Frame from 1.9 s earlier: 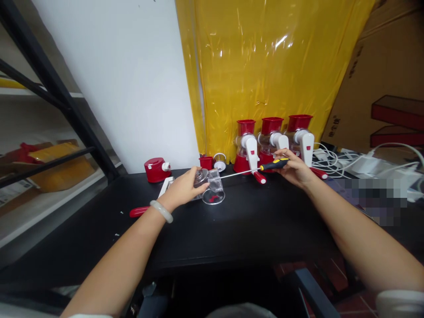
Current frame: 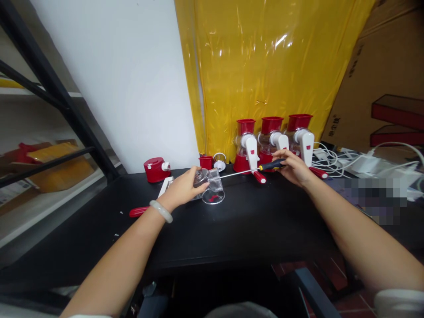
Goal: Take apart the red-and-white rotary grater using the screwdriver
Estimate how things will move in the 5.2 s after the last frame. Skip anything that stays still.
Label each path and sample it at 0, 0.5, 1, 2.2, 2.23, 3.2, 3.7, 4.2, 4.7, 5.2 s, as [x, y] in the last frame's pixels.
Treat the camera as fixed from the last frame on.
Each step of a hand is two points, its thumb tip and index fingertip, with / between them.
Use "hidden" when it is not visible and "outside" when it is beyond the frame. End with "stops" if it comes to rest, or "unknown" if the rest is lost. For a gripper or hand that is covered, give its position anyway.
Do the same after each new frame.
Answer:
right hand: [280, 164]/[277, 156] [280, 165]/[277, 154] [280, 151]/[277, 155] [279, 162]/[277, 155] [279, 162]/[278, 155] [276, 157]/[277, 154] [283, 165]/[279, 154] [278, 157]/[276, 157] [283, 169]/[280, 155] [281, 163]/[278, 155]

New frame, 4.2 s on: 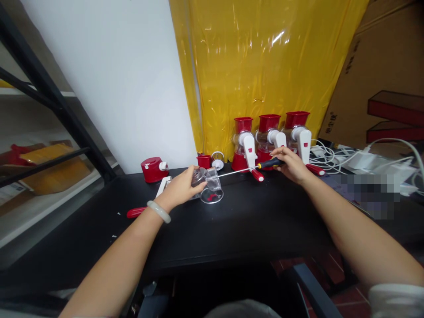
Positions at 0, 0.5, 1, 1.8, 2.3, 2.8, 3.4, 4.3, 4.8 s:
right hand: [274, 155]/[273, 155] [280, 167]/[276, 153] [278, 161]/[275, 153] stops

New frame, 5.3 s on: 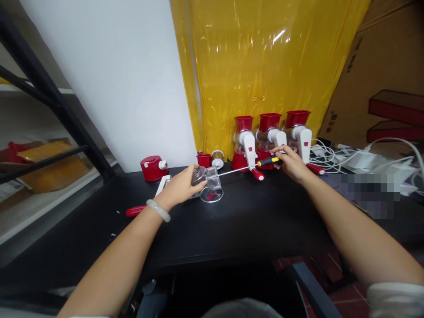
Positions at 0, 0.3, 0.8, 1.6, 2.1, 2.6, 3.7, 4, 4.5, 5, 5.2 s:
right hand: [274, 153]/[272, 152] [277, 158]/[275, 150] [281, 161]/[277, 150] [275, 153]/[275, 151] [277, 151]/[276, 151] [280, 158]/[277, 151] [282, 163]/[277, 150] [281, 164]/[276, 151] [278, 159]/[275, 151] [280, 165]/[276, 152] [281, 162]/[276, 151]

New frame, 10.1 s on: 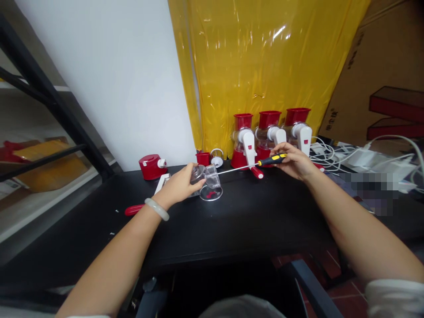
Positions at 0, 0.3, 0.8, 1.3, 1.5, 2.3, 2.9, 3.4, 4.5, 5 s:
right hand: [282, 163]/[278, 151] [285, 163]/[279, 150] [280, 160]/[277, 150] [279, 164]/[276, 151] [280, 160]/[277, 150] [284, 165]/[278, 151] [281, 162]/[276, 152] [280, 160]/[276, 152] [277, 149]/[277, 147] [275, 148]/[276, 146]

